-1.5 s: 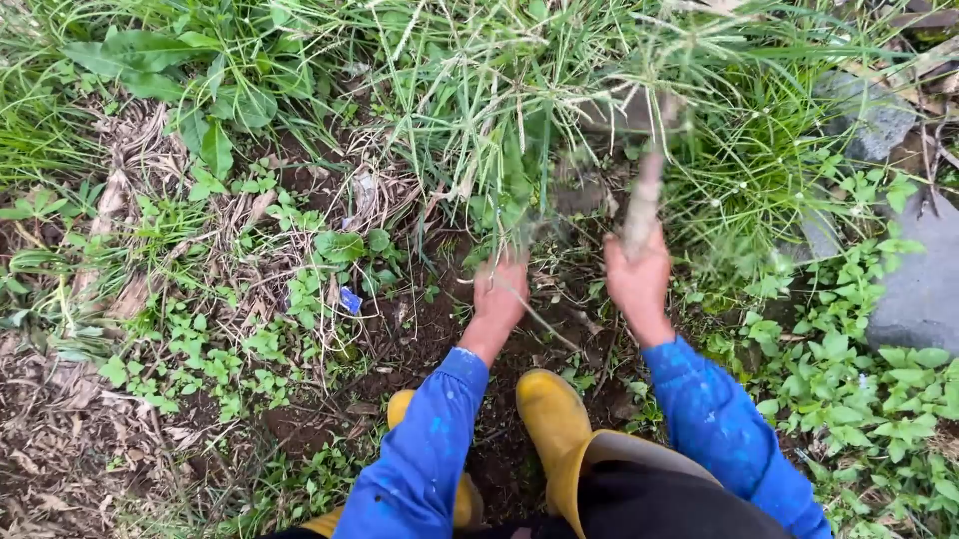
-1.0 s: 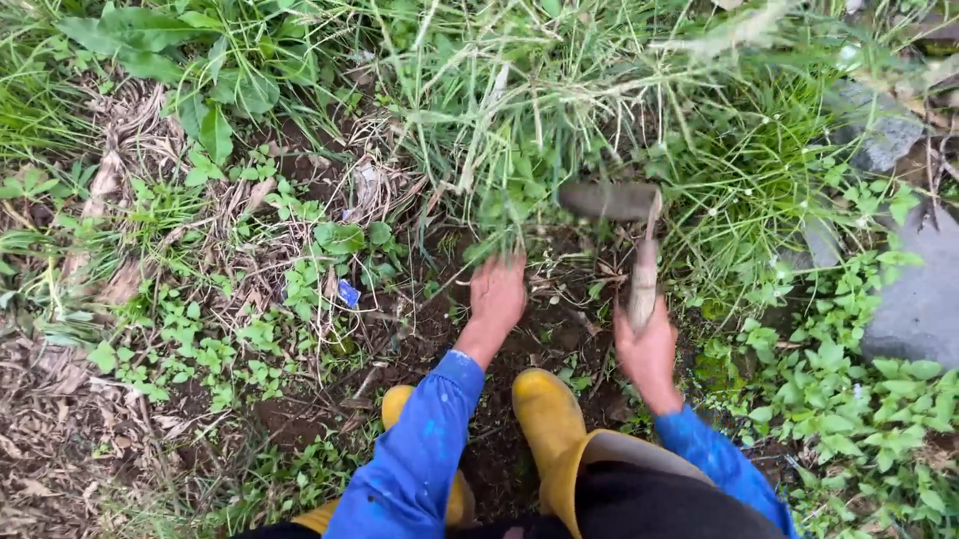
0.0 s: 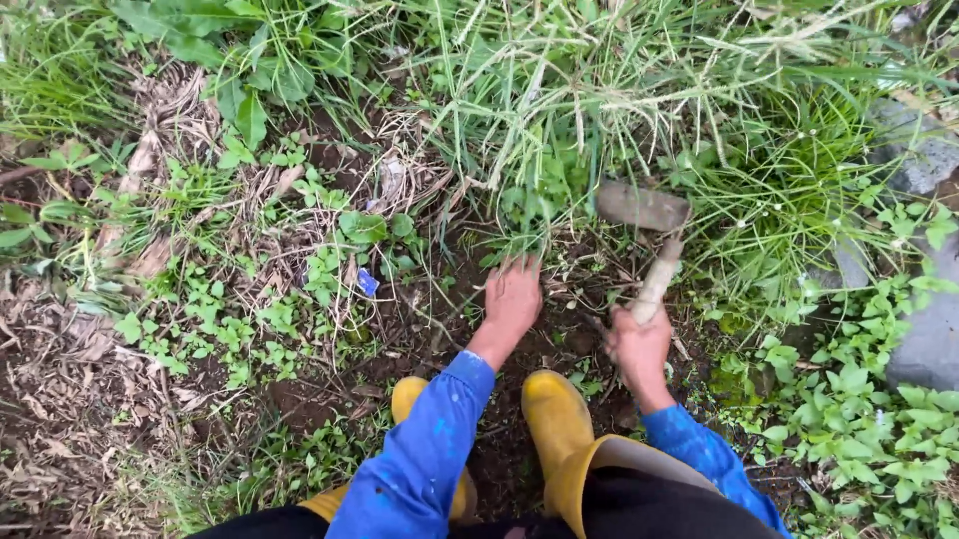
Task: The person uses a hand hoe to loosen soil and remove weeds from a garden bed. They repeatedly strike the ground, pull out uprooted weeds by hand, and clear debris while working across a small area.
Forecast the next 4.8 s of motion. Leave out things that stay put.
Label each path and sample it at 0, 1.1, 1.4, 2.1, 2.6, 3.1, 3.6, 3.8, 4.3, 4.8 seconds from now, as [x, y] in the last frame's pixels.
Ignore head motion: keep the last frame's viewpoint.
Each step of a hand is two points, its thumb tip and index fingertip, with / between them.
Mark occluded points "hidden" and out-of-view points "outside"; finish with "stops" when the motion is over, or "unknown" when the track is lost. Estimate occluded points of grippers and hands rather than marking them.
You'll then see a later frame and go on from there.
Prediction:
hand hoe with wooden handle: [659, 247] [691, 259] [643, 269] [716, 215] [647, 230] [641, 214] [658, 203] [729, 193] [642, 224] [640, 221]
left hand: [529, 287]/[537, 262] [528, 260]/[535, 252] [525, 246]/[523, 248] [526, 269]/[531, 259] stops
right hand: [616, 308]/[621, 305] [636, 320]/[646, 318] [614, 333]/[619, 329] [634, 275]/[645, 273] [619, 285]/[624, 279] [606, 274]/[612, 269] [619, 265]/[631, 257] [646, 257]/[657, 246] [611, 273]/[617, 266] [609, 283]/[614, 275]

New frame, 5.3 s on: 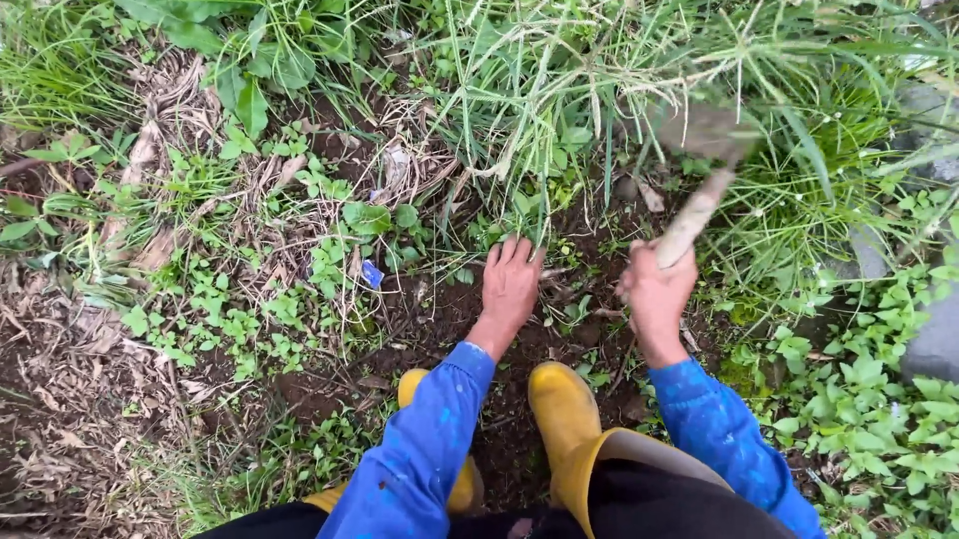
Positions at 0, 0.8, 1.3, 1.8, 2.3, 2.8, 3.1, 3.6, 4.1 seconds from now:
hand hoe with wooden handle: [710, 180] [674, 184] [717, 180] [641, 210] [633, 229] [645, 248] [685, 243] [694, 257] [730, 259]
bunch of uprooted weeds and dry stalks: hidden hidden hidden hidden [518, 217] [518, 217] [522, 231] [553, 278] [601, 206]
left hand: [530, 267]/[540, 255] [527, 267]/[537, 258] [528, 268]/[537, 257] [530, 267]/[537, 258] [529, 267]/[537, 256] [519, 268]/[554, 204] [537, 246]/[538, 221] [564, 312]/[570, 309] [598, 240]/[623, 211]
right hand: [637, 250]/[644, 240] [626, 252]/[630, 248] [634, 250]/[641, 239] [612, 274]/[617, 269] [603, 293]/[610, 293] [603, 311]/[609, 310] [629, 306]/[639, 301] [644, 312]/[653, 316] [679, 302]/[686, 307]

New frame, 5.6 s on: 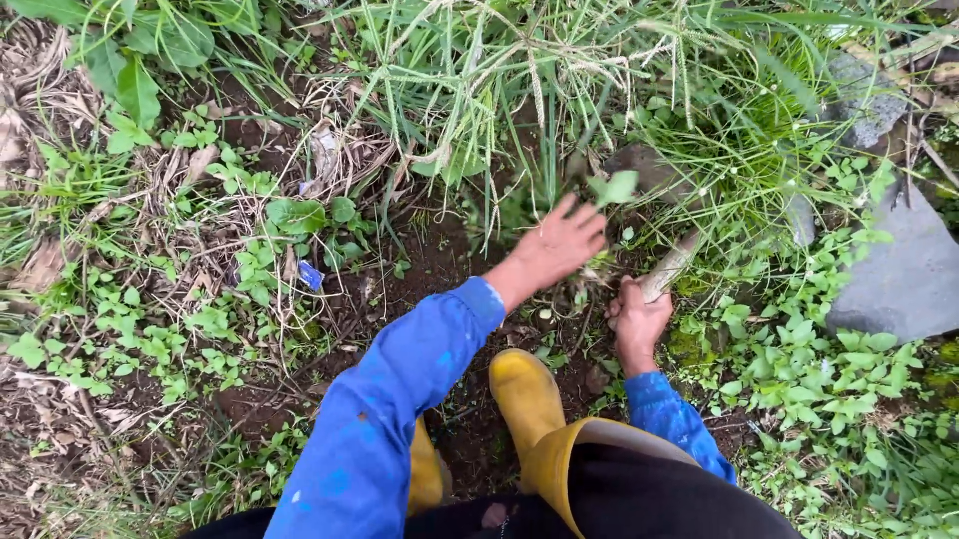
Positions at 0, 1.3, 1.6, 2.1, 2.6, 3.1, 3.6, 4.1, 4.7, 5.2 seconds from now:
hand hoe with wooden handle: [677, 237] [622, 223] [587, 233] [583, 230] [581, 232] [579, 233] [581, 229] [582, 235] [519, 212] [487, 204]
bunch of uprooted weeds and dry stalks: [599, 207] [435, 219] [408, 212] [451, 176] [417, 265] [416, 179] [416, 257] [402, 224] [392, 235] [380, 236]
left hand: [577, 246]/[595, 241] [420, 256]/[430, 247] [395, 262]/[399, 252] [431, 229]/[462, 203] [413, 299]/[420, 298] [406, 236]/[430, 206] [388, 289]/[396, 283] [391, 263]/[403, 198] [385, 279]/[400, 249] [377, 282]/[390, 258]
right hand: [629, 282]/[636, 286] [576, 289]/[583, 290] [555, 297]/[563, 299] [553, 295]/[561, 297] [549, 294]/[558, 293] [550, 296]/[558, 296] [552, 293]/[560, 293] [550, 298]/[559, 298] [497, 280]/[509, 274] [475, 277]/[490, 268]

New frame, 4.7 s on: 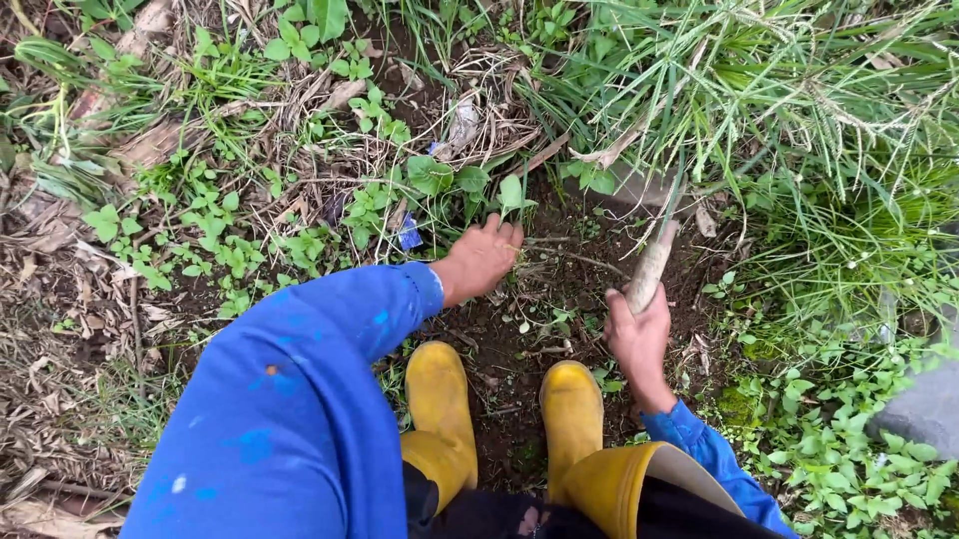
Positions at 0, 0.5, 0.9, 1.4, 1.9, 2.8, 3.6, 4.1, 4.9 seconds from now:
hand hoe with wooden handle: [656, 232] [624, 215] [623, 219] [621, 231] [635, 223] [619, 214] [633, 214] [641, 222] [645, 223]
left hand: [491, 257]/[512, 233] [478, 257]/[499, 238] [478, 255]/[499, 240] [473, 254]/[497, 243] stops
right hand: [611, 289]/[624, 287] [589, 280]/[603, 276] [589, 279]/[596, 272] [577, 296]/[586, 289] [583, 287]/[592, 279] [586, 280]/[591, 272] [590, 288]/[599, 281] [601, 286]/[610, 280] [602, 285]/[610, 279]

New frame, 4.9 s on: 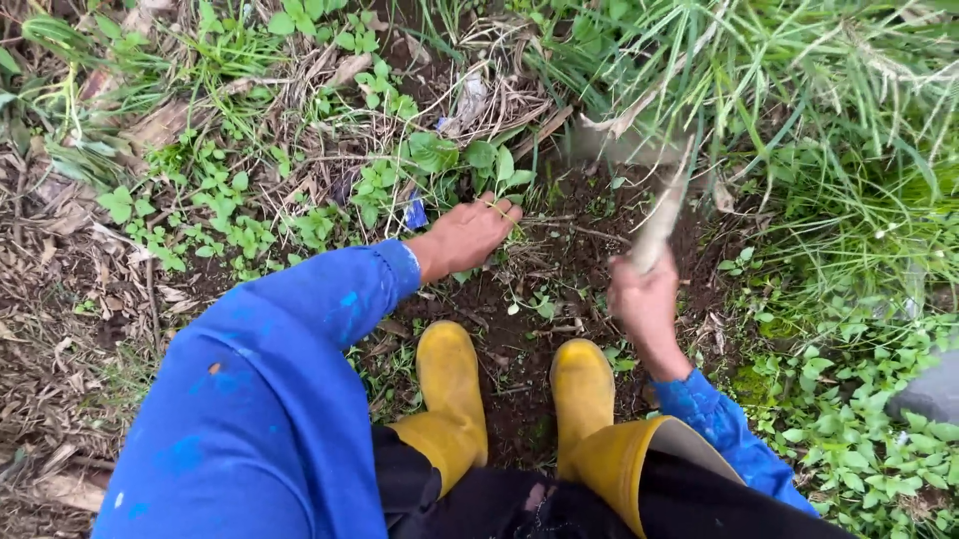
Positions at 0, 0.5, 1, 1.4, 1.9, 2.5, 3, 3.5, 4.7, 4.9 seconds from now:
hand hoe with wooden handle: [662, 192] [668, 194] [650, 187] [620, 198] [654, 205] [658, 209] [655, 209] [672, 217] [660, 203] [665, 206]
bunch of uprooted weeds and dry stalks: [508, 195] [510, 192] [509, 188] [508, 185] [530, 177] [492, 123] [481, 112] [493, 150] [490, 89] [498, 105]
left hand: [482, 229]/[508, 219] [482, 227]/[508, 221] [487, 228]/[512, 219] [496, 227]/[512, 215] [506, 226]/[537, 199] [504, 196]/[523, 128] [517, 157]/[496, 95] [490, 193]/[494, 184] [505, 137]/[502, 74] [504, 162]/[510, 122]
right hand: [618, 257]/[626, 251] [619, 262]/[631, 257] [612, 263]/[621, 253] [602, 264]/[606, 257] [606, 271]/[613, 270] [609, 267]/[619, 269] [615, 270]/[625, 271] [626, 275]/[638, 277] [618, 265]/[630, 264] [619, 267]/[629, 266]

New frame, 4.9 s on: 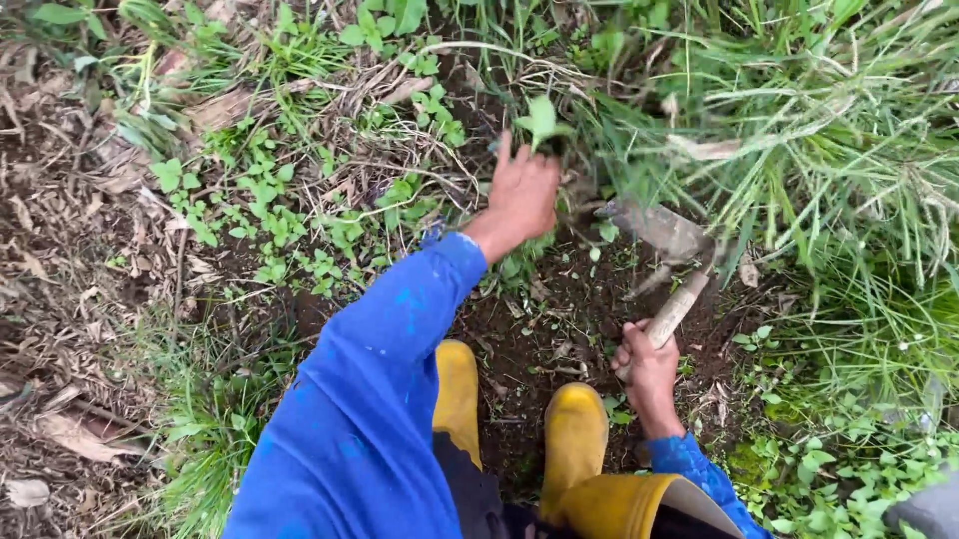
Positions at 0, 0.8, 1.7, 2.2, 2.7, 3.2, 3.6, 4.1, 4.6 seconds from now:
hand hoe with wooden handle: [686, 275] [682, 277] [670, 280] [662, 289] [576, 239] [568, 244] [440, 238] [369, 363] [447, 274]
bunch of uprooted weeds and dry stalks: [539, 150] [474, 192] [387, 187] [405, 213] [397, 285] [366, 319] [252, 393] [186, 503] [163, 503]
left hand: [535, 205]/[548, 167] [476, 254]/[501, 203] [380, 239]/[385, 146] [425, 261]/[412, 215] [425, 334]/[411, 300] [379, 354]/[383, 330] [268, 438]/[268, 407] outside/[194, 538] outside/[150, 533]
right hand: [630, 326]/[640, 327] [624, 328]/[636, 327] [618, 331]/[632, 330] [608, 351]/[624, 350] [557, 318]/[565, 311] [555, 328]/[563, 323] [471, 322]/[483, 307] [422, 418]/[430, 386] [471, 352]/[478, 338]

